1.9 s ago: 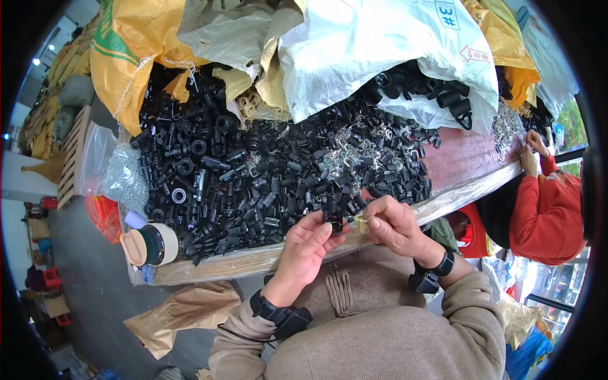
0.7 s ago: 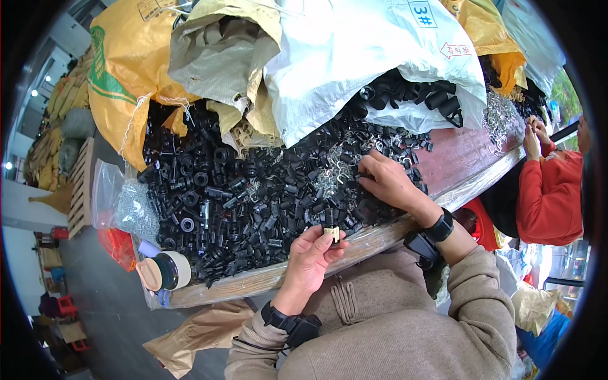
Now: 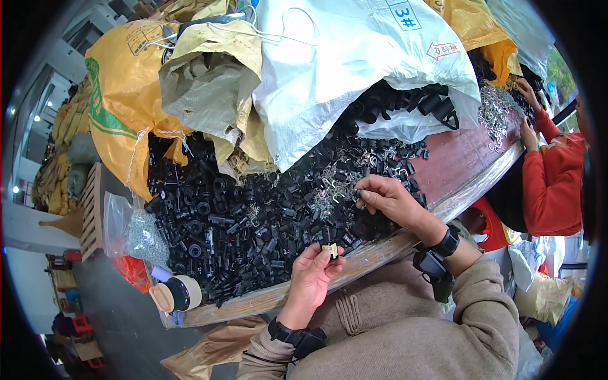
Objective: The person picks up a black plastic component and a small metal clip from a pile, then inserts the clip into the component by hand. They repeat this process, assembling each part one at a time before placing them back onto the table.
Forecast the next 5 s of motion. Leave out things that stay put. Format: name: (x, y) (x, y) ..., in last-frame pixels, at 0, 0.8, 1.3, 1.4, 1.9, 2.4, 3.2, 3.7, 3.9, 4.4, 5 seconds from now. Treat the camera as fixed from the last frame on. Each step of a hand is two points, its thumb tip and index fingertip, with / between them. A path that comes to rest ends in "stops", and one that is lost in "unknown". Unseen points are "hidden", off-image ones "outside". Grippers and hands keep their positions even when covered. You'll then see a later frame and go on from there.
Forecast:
black plastic inner core: (328, 244) (333, 248) (361, 245) (364, 239) (364, 225) (345, 244) (343, 258) (346, 259) (347, 264) (342, 257) hidden
small beige plastic insert: (330, 251) (335, 254) (348, 245) (350, 243) (364, 233) (339, 252) (343, 256) (345, 257) (347, 263) (342, 255) hidden
small metal clip: (358, 192) (345, 254) hidden hidden hidden hidden hidden hidden hidden hidden hidden
black plastic tubular housing: (445, 113) (445, 113) (445, 113) (445, 113) (440, 110) (441, 159) (377, 255) (377, 257) (378, 259) (366, 254) (369, 262)
left hand: (324, 252)/(331, 244) (327, 258)/(330, 248) (356, 246)/(366, 240) (359, 241)/(370, 237) (355, 231)/(365, 229) (331, 252)/(335, 237) (344, 261)/(345, 246) (343, 260)/(347, 247) (347, 266)/(350, 251) (343, 256)/(345, 244) (344, 260)/(341, 242)
right hand: (362, 192)/(363, 193) (354, 255)/(356, 256) (373, 248)/(373, 235) (375, 248)/(373, 232) (443, 116)/(448, 102) (441, 162)/(440, 153) (376, 255)/(367, 245) (381, 254)/(369, 250) (384, 257)/(370, 254) (373, 248)/(363, 240) (367, 284)/(347, 241)

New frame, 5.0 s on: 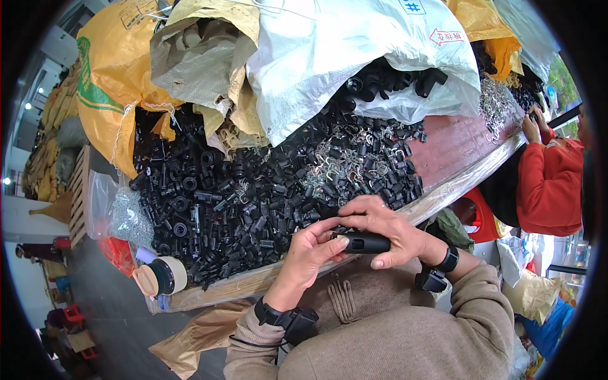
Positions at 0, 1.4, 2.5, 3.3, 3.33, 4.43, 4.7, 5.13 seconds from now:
black plastic inner core: hidden hidden hidden (222, 239) (222, 238) (279, 245) (287, 244) (293, 240)
black plastic tubular housing: (365, 243) (371, 241) (384, 262) (420, 263) (418, 262) hidden hidden hidden
left hand: (344, 239)/(340, 219) (357, 248)/(346, 216) (365, 257)/(358, 225) (227, 243)/(214, 229) (227, 243)/(214, 229) (267, 245)/(285, 225) (278, 246)/(294, 225) (303, 250)/(307, 221)
right hand: (371, 266)/(349, 216) (386, 252)/(349, 222) (391, 279)/(365, 247) (422, 270)/(415, 254) (417, 267)/(410, 252) (353, 193)/(356, 188) (357, 190)/(360, 186) (356, 182)/(356, 174)

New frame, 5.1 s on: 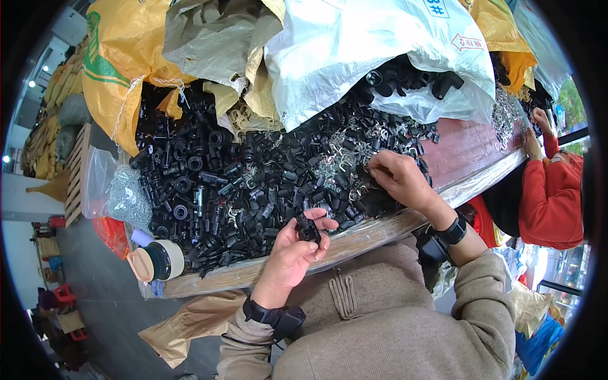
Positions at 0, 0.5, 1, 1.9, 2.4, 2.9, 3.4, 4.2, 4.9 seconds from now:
black plastic inner core: (308, 229) (324, 241) (320, 227) (340, 228) (347, 233) (339, 219) (330, 224) (330, 220) (326, 217)
small metal clip: (370, 169) (342, 228) (345, 222) hidden hidden hidden hidden hidden hidden
small metal clip: hidden hidden hidden hidden hidden hidden (346, 171) (348, 232) (345, 221)
left hand: (318, 241)/(323, 210) (344, 234)/(340, 229) (340, 225)/(338, 226) (329, 231)/(340, 217) (344, 240)/(353, 226) (333, 229)/(343, 218) (321, 233)/(331, 225) (320, 231)/(333, 216) (321, 231)/(328, 212)
right hand: (375, 173)/(375, 166) (348, 227)/(347, 221) (354, 229)/(353, 221) (350, 238)/(349, 230) (356, 246)/(356, 242) (361, 201)/(360, 189) (354, 176)/(353, 169) (353, 225)/(350, 219) (349, 216)/(353, 214)

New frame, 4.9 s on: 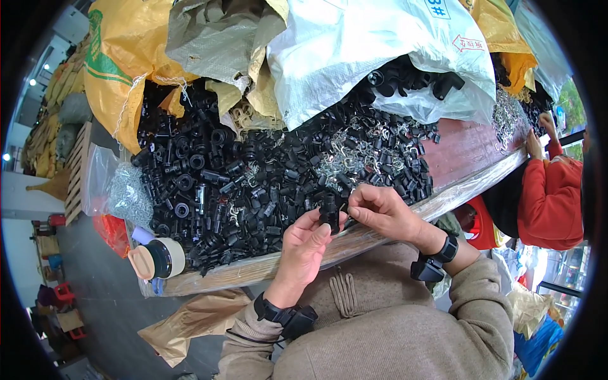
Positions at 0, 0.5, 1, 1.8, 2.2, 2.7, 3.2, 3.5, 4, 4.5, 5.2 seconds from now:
black plastic inner core: (330, 214) (345, 230) (345, 222) (343, 219) (310, 224) (279, 232) (276, 263) (297, 273) (311, 276) (326, 279) (324, 267)
small metal clip: (348, 218) (351, 239) hidden hidden hidden hidden hidden hidden hidden hidden hidden
small beige plastic insert: hidden hidden hidden hidden hidden hidden hidden (297, 271) (343, 290) (333, 287) (326, 276)
left hand: (325, 227)/(331, 208) (331, 240)/(341, 227) (335, 229)/(343, 219) (332, 226)/(344, 218) (301, 235)/(313, 225) (271, 241)/(281, 229) (266, 275)/(278, 260) (280, 282)/(293, 265) unknown
right hand: (352, 213)/(356, 211) (359, 238)/(360, 233) (358, 233)/(356, 225) (352, 233)/(353, 221) (341, 205)/(336, 190) (261, 122)/(258, 118) (261, 133)/(258, 125) (301, 262)/(296, 257) (358, 284)/(353, 281) (347, 290)/(342, 287) (351, 275)/(350, 263)

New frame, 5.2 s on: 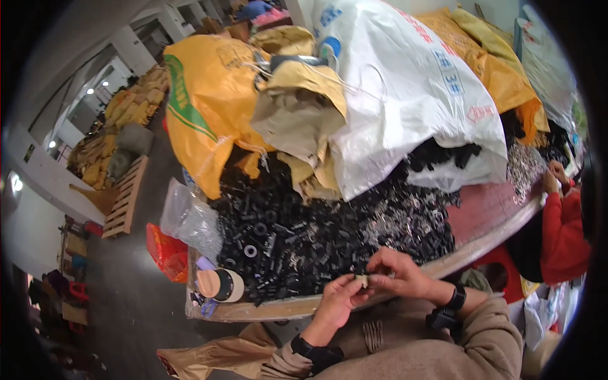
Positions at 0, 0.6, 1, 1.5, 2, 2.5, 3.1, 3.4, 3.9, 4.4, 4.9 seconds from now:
black plastic inner core: (360, 277) (361, 257) (363, 260) (357, 262) (366, 267) (372, 266) (371, 261) (372, 263) (374, 259) (371, 265) (379, 268)
small beige plastic insert: (361, 280) (360, 260) (362, 262) (359, 265) (367, 271) (370, 265) (370, 268) (370, 270) (372, 267) (373, 263) (380, 270)
small metal clip: hidden (422, 214) (417, 215) (407, 225) (370, 268) (373, 266) (376, 263) (375, 267) hidden hidden hidden
left hand: (357, 281)/(364, 276) (356, 259)/(364, 256) (358, 262)/(365, 257) (353, 265)/(360, 260) (363, 272)/(366, 266) (367, 267)/(371, 262) (366, 269)/(371, 264) (366, 271)/(371, 266) (372, 260)/(378, 260) (366, 260)/(378, 265) (371, 267)/(380, 265)
right hand: (376, 277)/(375, 269) (427, 217)/(426, 211) (419, 215)/(418, 213) (407, 227)/(408, 224) (374, 271)/(373, 262) (376, 270)/(376, 258) (379, 264)/(382, 261) (378, 267)/(382, 259) (382, 264)/(384, 253) (409, 210)/(411, 199) (423, 163)/(423, 147)

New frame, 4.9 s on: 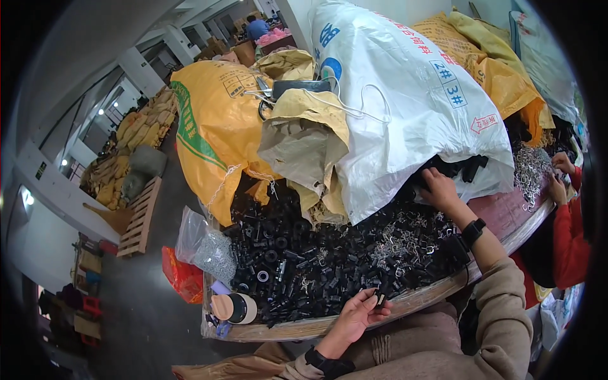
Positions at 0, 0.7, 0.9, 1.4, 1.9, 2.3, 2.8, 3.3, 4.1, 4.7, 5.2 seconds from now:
black plastic inner core: (379, 297) (372, 287) (366, 285) (361, 289) (363, 299) hidden hidden hidden hidden hidden hidden
small beige plastic insert: (380, 299) (370, 286) (365, 284) (360, 288) (363, 298) hidden hidden hidden hidden hidden hidden
black plastic tubular housing: (424, 180) (391, 276) (385, 277) (378, 283) (381, 295) (369, 296) (374, 297) (387, 291) hidden hidden hidden
black plastic inner core: (294, 256) (294, 256) (294, 256) (294, 256) (294, 256) (294, 256) (294, 256) (294, 256) (292, 255) (298, 272) (321, 285)
left hand: (372, 297)/(381, 294) (368, 287)/(371, 277) (366, 287)/(368, 278) (360, 290)/(362, 282) (366, 298)/(369, 291) (358, 291)/(356, 281) (367, 291)/(355, 271) (383, 294)/(370, 271) (314, 268)/(308, 257) (299, 267)/(304, 259) (314, 276)/(336, 272)
right hand: (426, 190)/(425, 174) (402, 263)/(391, 267) (397, 264)/(385, 269) (389, 272)/(378, 278) (394, 287)/(382, 290) (382, 296)/(375, 290) (377, 313)/(358, 281) (406, 284)/(372, 274) (490, 288)/(492, 286) (399, 262)/(401, 260) (399, 261)/(399, 259)

